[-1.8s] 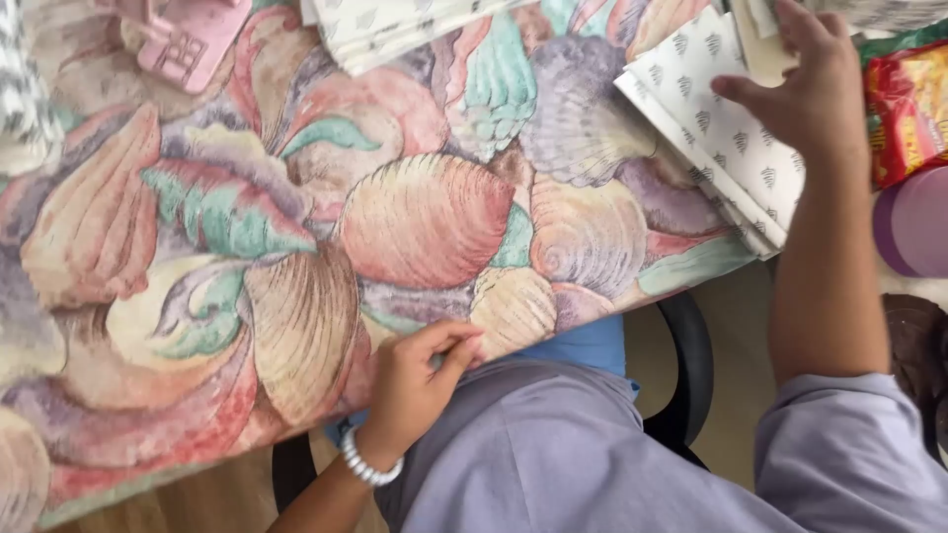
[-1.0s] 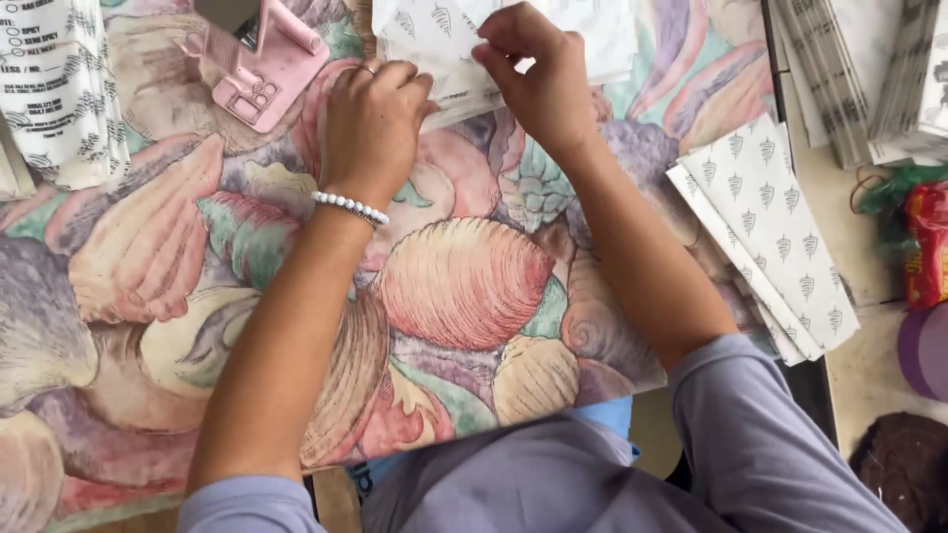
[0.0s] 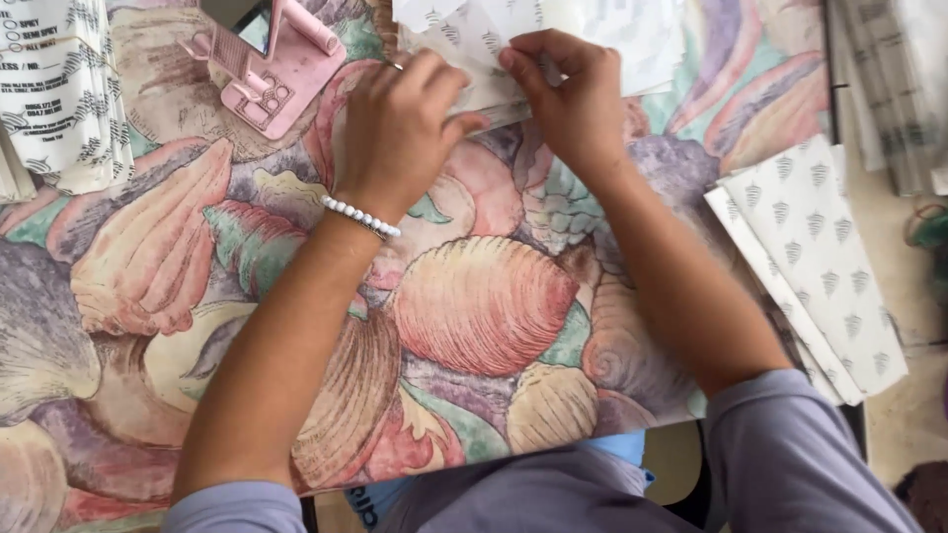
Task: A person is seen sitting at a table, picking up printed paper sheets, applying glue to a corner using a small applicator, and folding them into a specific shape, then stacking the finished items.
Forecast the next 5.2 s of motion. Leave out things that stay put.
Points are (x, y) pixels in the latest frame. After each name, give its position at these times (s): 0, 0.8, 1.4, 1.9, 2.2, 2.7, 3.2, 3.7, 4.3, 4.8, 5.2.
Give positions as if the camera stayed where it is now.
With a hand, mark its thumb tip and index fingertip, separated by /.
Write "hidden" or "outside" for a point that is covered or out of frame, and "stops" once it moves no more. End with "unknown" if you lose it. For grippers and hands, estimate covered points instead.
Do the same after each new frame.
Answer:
thin bunch of printed white paper sheets: (533, 27) (537, 13) (513, 94) (456, 129) (392, 230) (518, 319) (556, 330) (549, 298) (540, 317) (553, 348) (542, 311)
small white glue bottle: hidden (546, 41) (557, 59) (583, 27) (597, 10) (600, 20) (600, 20) (600, 20) hidden hidden hidden
left hand: (478, 120)/(463, 89) (468, 103)/(461, 53) (435, 5)/(377, 22) (369, 138)/(356, 136) (290, 264)/(267, 216) (418, 319)/(413, 282) (411, 346)/(419, 329) (392, 316)/(408, 295) (403, 341)/(421, 322) (391, 346)/(401, 315) (395, 344)/(403, 321)
right hand: (503, 55)/(511, 58) (493, 96)/(489, 47) (544, 65)/(548, 22) outside (670, 1)/outside (613, 271)/(632, 212) (633, 301)/(665, 272) (634, 308)/(698, 258) (630, 304)/(687, 254) (607, 313)/(660, 262) (597, 316)/(629, 272)

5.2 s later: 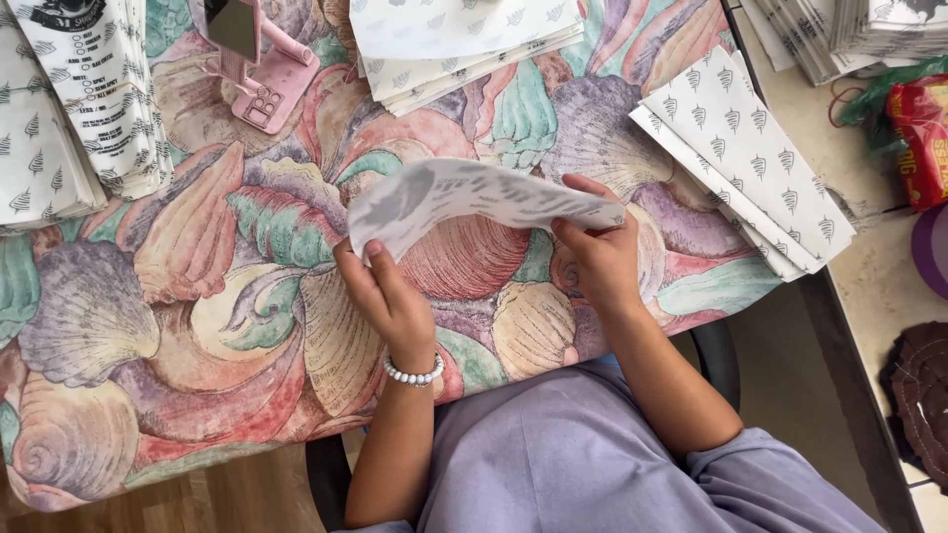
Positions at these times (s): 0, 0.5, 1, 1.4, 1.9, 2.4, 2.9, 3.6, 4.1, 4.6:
thin bunch of printed white paper sheets: (477, 195) (495, 239) (464, 227) (464, 222) (521, 316) (523, 275) (519, 277) (518, 280) (519, 282) (531, 283)
left hand: (370, 249)/(375, 231) (382, 256)/(390, 244) (381, 260)/(398, 253) (385, 260)/(396, 248) (416, 318)/(410, 292) (444, 206)/(445, 202) (436, 211)/(436, 205) (435, 218)/(439, 218) (407, 220)/(409, 230) (464, 239)/(470, 198)
right hand: (551, 225)/(569, 180) (580, 237)/(614, 157) (525, 209)/(530, 174) (520, 193)/(518, 186) (509, 220)/(513, 219) (500, 195)/(508, 196) (499, 198)/(509, 198) (508, 210)/(489, 212) stops

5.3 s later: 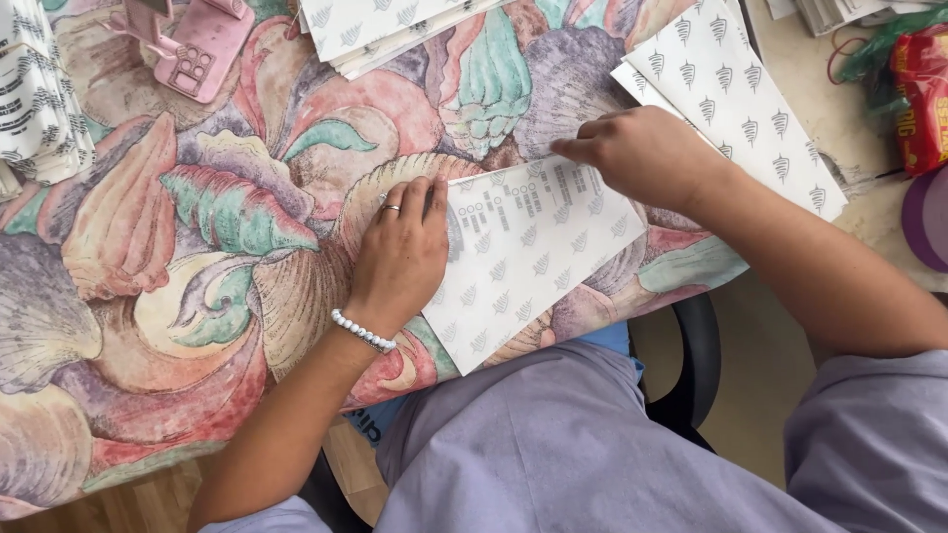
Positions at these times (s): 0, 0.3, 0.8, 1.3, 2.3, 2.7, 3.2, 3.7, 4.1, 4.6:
thin bunch of printed white paper sheets: (518, 249) (515, 254) (513, 250) (519, 252) (516, 247) (514, 248) (511, 251) (504, 245) stops
left hand: (439, 222)/(441, 180) (439, 227)/(446, 176) (436, 232)/(453, 186) (467, 225)/(472, 179) (475, 229)/(479, 175) (473, 235)/(480, 176) (472, 225)/(485, 173) (437, 230)/(446, 182) stops
right hand: (583, 159)/(567, 160) (586, 175)/(553, 168) (582, 179)/(531, 170) (584, 174)/(561, 170) (573, 170)/(577, 168) (562, 170)/(575, 171) (519, 194)/(520, 186) (572, 170)/(573, 168) (469, 190)/(469, 193) (527, 170)/(524, 173)

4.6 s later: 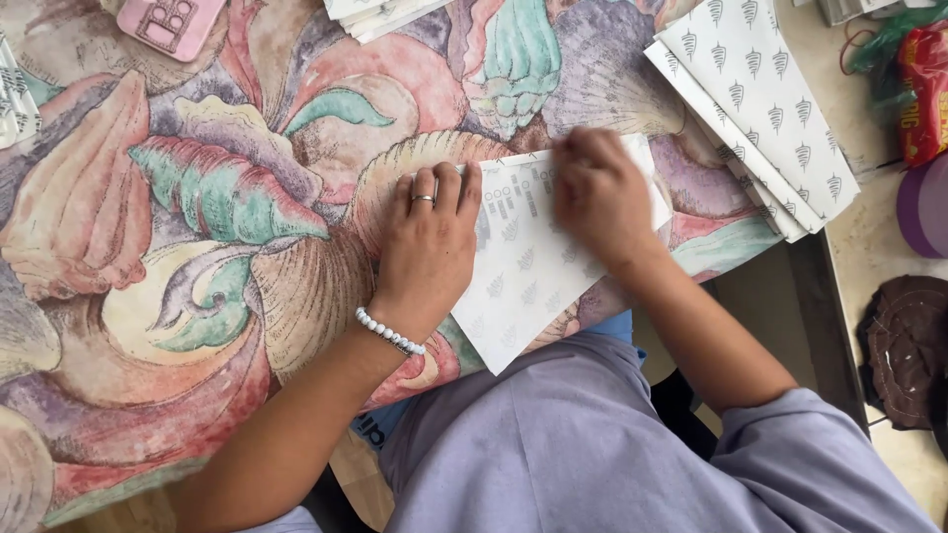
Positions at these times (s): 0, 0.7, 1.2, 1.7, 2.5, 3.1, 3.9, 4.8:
thin bunch of printed white paper sheets: (526, 241) (531, 238) (540, 238) (555, 244) (524, 125) (501, 203) (518, 172) (523, 191)
left hand: (466, 219)/(472, 166) (461, 219)/(473, 167) (461, 216)/(473, 172) (551, 183)/(547, 142) (469, 205)/(466, 170) (438, 262)/(419, 192) (386, 211)/(394, 202) (421, 294)/(424, 284)
right hand: (557, 156)/(551, 159) (586, 161)/(581, 157) (610, 160)/(594, 149) (648, 158)/(662, 112) (590, 147)/(594, 132) (561, 152)/(620, 122) (460, 300)/(455, 280) (464, 313)/(457, 290)

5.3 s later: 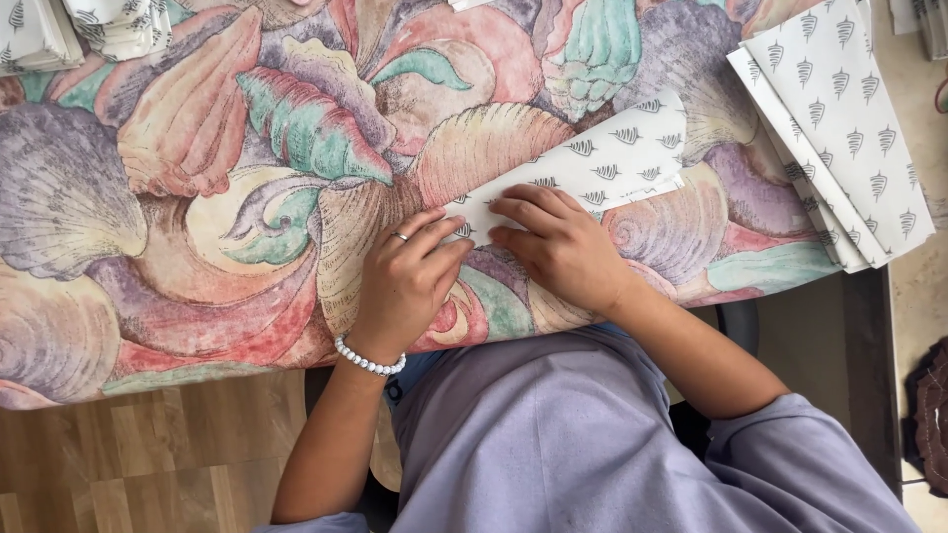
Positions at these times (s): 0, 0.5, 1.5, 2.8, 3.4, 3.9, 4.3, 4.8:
left hand: (465, 251)/(469, 247) (469, 251)/(467, 250) (481, 249)/(492, 243) (474, 251)/(488, 243) (475, 254)/(487, 241) (469, 240)/(481, 227) (467, 245)/(480, 230) (476, 247)/(482, 236)
right hand: (493, 235)/(497, 233) (547, 226)/(547, 226) (528, 227)/(532, 234) (605, 211)/(603, 211) (587, 215)/(586, 218) (596, 214)/(593, 212) (613, 204)/(612, 206) (550, 221)/(550, 226)

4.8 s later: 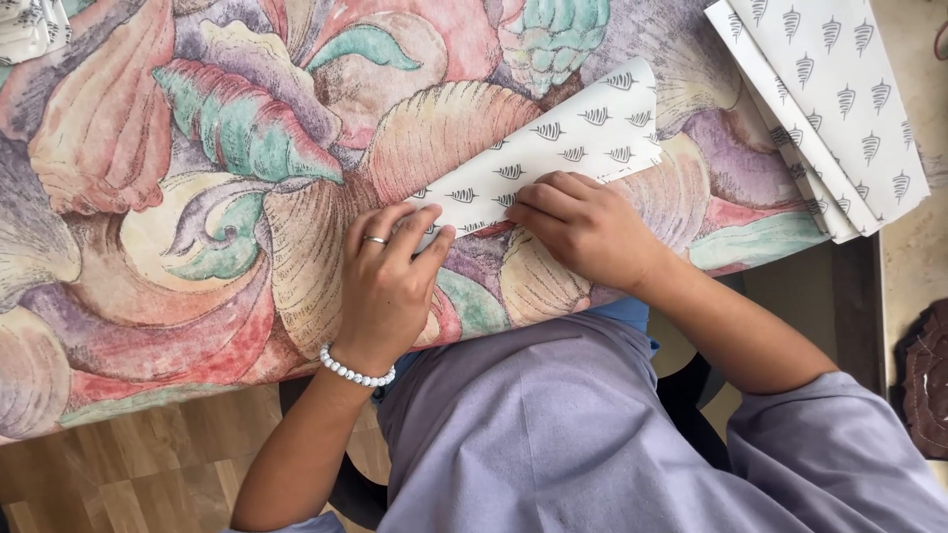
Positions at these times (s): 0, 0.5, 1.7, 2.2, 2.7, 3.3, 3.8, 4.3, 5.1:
left hand: (443, 243)/(449, 230) (440, 247)/(447, 237) (422, 244)/(443, 232) (419, 241)/(448, 234) (422, 252)/(452, 238) (417, 257)/(474, 232) (417, 247)/(456, 233) (420, 253)/(471, 227) (437, 195)/(435, 180)
right hand: (520, 212)/(521, 215) (565, 198)/(564, 202) (586, 188)/(590, 188) (458, 212)/(451, 183) (603, 91)/(602, 93) (592, 189)/(581, 191) (556, 193)/(549, 173) (634, 63)/(635, 55) (590, 201)/(592, 194)

